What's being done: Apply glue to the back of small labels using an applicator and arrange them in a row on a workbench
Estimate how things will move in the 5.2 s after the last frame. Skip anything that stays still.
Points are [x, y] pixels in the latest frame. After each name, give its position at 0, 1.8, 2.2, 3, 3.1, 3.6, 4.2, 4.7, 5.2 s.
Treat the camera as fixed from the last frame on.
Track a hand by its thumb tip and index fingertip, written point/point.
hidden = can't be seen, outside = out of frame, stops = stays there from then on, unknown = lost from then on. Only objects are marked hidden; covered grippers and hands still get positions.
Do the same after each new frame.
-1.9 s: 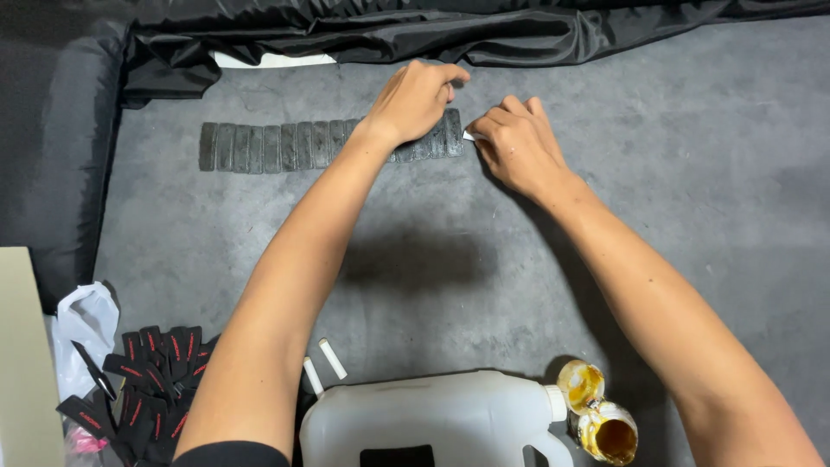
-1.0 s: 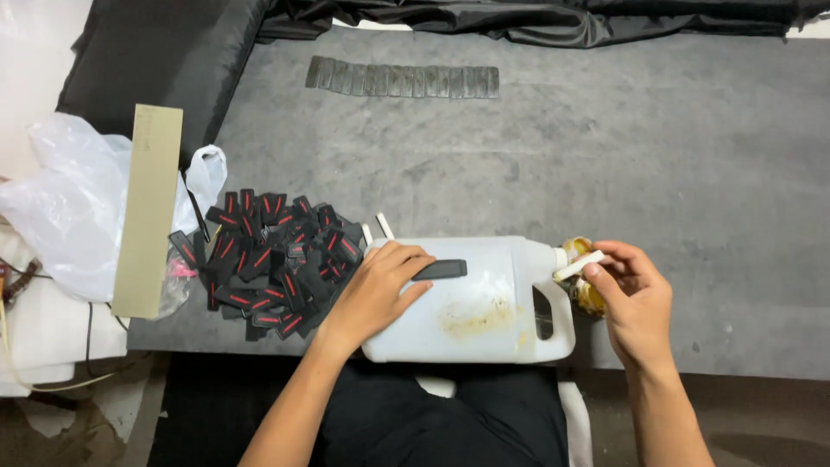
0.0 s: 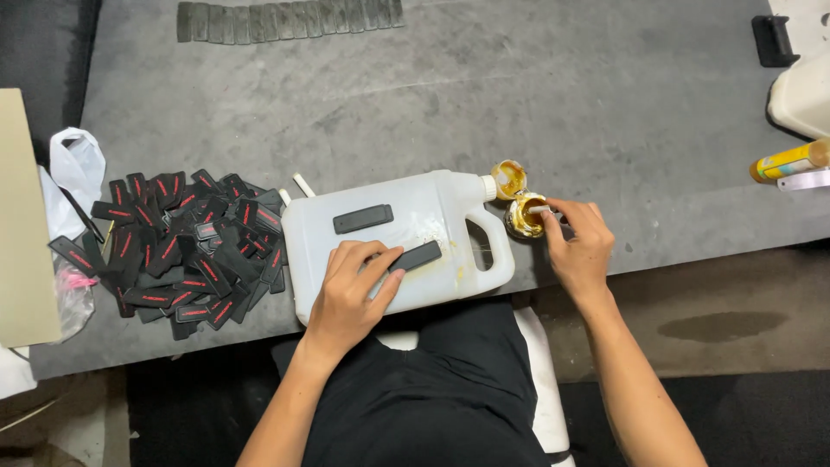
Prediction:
white glue applicator stick: [545, 210] [644, 184] [604, 219] [415, 259] [414, 264] [417, 258] [420, 256] [407, 267] [403, 274]
left hand: [401, 270]/[402, 250] [394, 273]/[391, 254] [390, 275]/[389, 253] [388, 275]/[379, 265] [388, 275]/[379, 265] [387, 275]/[377, 265] [359, 266]/[360, 237] stops
right hand: [545, 210]/[545, 200] [671, 188]/[675, 180] [629, 216]/[624, 213] [428, 263]/[421, 262] [426, 266]/[419, 265] [424, 263]/[417, 260] [421, 257]/[417, 250] [399, 269]/[394, 263] [397, 273]/[391, 269]

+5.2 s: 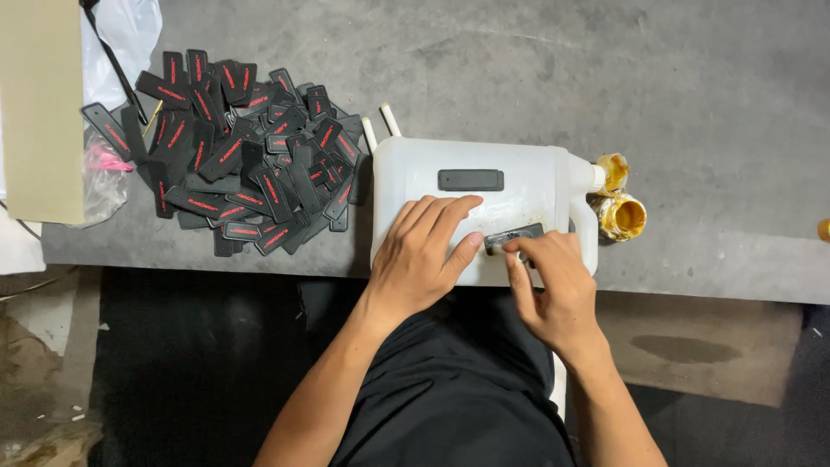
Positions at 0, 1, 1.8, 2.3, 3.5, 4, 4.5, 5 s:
white glue applicator stick: [516, 253] [537, 242] [524, 253] [558, 240] [568, 232] [564, 238] [643, 217] [666, 231]
left hand: [480, 235]/[480, 200] [479, 233]/[479, 200] [481, 233]/[483, 200] [484, 232]/[484, 199] [491, 254]/[487, 232] [490, 252]/[486, 234] [495, 252]/[494, 226] [495, 248]/[492, 224]
right hand: [509, 250]/[503, 244] [541, 249]/[535, 241] [527, 263]/[523, 254] [560, 247]/[556, 239] [573, 242]/[567, 229] [583, 238]/[575, 232] [648, 215]/[650, 212] [680, 229]/[675, 226]

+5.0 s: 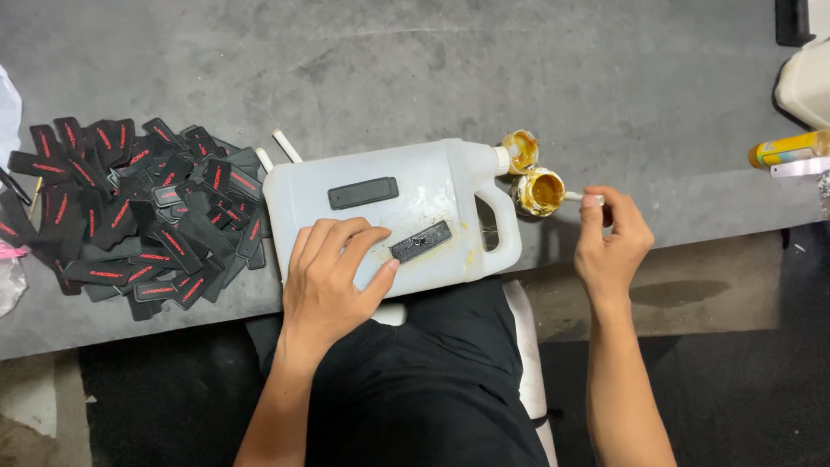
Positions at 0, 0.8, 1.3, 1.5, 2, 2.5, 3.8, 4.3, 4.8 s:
white glue applicator stick: [580, 197] [626, 221] [448, 241] [436, 236] [450, 227] [445, 244] [452, 238] [434, 259] [475, 292]
left hand: [395, 257]/[386, 233] [394, 260]/[384, 239] [392, 259]/[382, 249] [391, 259]/[380, 248] [388, 258]/[379, 249] [382, 260]/[379, 244] [367, 253]/[369, 228] [371, 253]/[375, 235] [401, 267]/[395, 248]
right hand: [592, 193]/[587, 190] [646, 234]/[643, 221] [452, 235]/[446, 229] [447, 232]/[442, 227] [455, 224]/[450, 220] [452, 244]/[447, 238] [460, 241]/[455, 236] [438, 267]/[435, 261] [481, 297]/[475, 286]

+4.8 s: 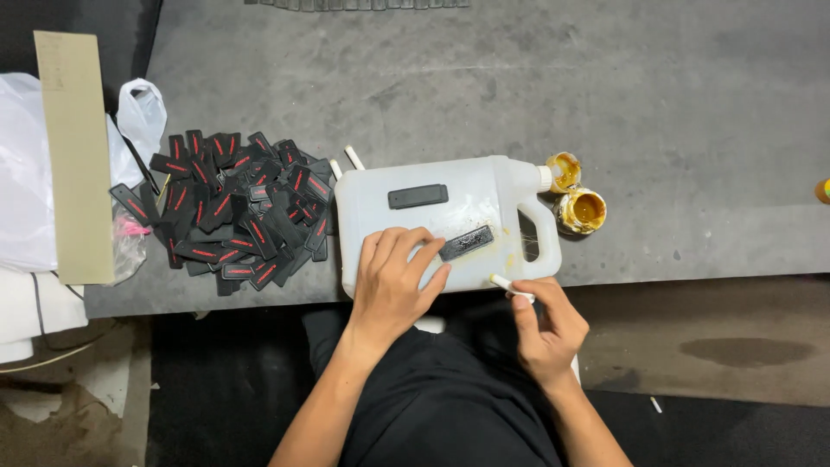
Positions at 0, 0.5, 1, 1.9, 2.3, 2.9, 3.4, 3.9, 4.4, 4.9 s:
white glue applicator stick: [512, 288] [556, 275] [616, 209] outside [510, 13] [494, 7] outside [492, 3] [488, 6] [527, 83]
black rectangular label: [466, 243] [482, 247] [501, 84] outside outside outside stops
left hand: [446, 262]/[442, 243] [456, 251]/[463, 237] [483, 62]/[498, 55] outside [434, 31]/[443, 27] [419, 42]/[425, 19] [416, 40]/[422, 18] [415, 36]/[421, 15] [415, 36]/[422, 14] [418, 47]/[414, 19]
right hand: [518, 292]/[513, 283] [573, 280]/[565, 272] [623, 194]/[645, 191] [527, 5]/outside [511, 21]/[513, 6] [496, 16]/[499, 5] [495, 3]/outside [498, 14]/[496, 0] [493, 17]/[491, 4] [542, 44]/[531, 27]

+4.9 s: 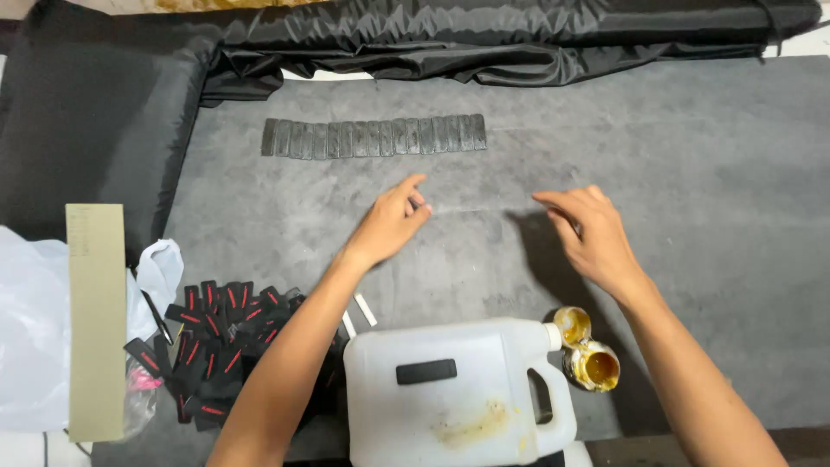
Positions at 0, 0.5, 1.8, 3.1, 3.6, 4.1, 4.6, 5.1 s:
white glue applicator stick: [535, 243] [606, 404] [621, 362] [824, 448] [651, 393] [579, 415] [495, 442] [474, 452]
black rectangular label: [427, 371] [425, 366] [483, 433] [475, 441] stops
left hand: [427, 213]/[423, 182] [424, 384]/[418, 355] [476, 455]/[466, 429] [459, 453]/[453, 437] [459, 453]/[456, 429] [459, 455]/[455, 436] [459, 448]/[450, 442] [441, 446]/[446, 439]
right hand: [549, 216]/[538, 200] [610, 407]/[619, 381] [631, 364]/[639, 360] outside [676, 391]/[672, 406] unknown

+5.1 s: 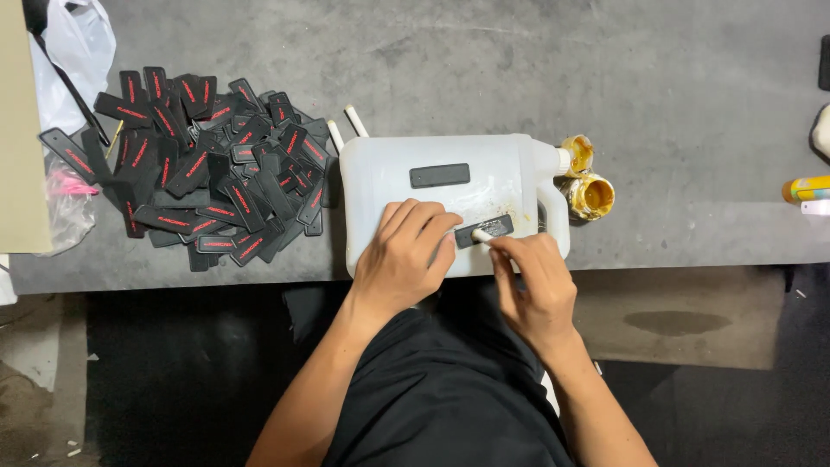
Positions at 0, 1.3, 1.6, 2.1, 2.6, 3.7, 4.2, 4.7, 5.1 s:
white glue applicator stick: [485, 237] [476, 230] [466, 234] [492, 240] [500, 242] [515, 225] [479, 229] [526, 217] [527, 238]
left hand: [452, 231]/[458, 224] [425, 216]/[453, 204] [422, 215]/[451, 203] [425, 215]/[451, 203] [453, 236]/[458, 220] [465, 241]/[458, 223] [459, 237]/[461, 208] [462, 242]/[458, 221] [461, 243]/[457, 225]
right hand: [502, 244]/[497, 240] [493, 236]/[483, 234] [488, 238]/[477, 235] [504, 249]/[493, 247] [507, 248]/[504, 245] [522, 234]/[517, 233] [499, 232]/[494, 231] [535, 222]/[531, 220] [536, 248]/[527, 249]

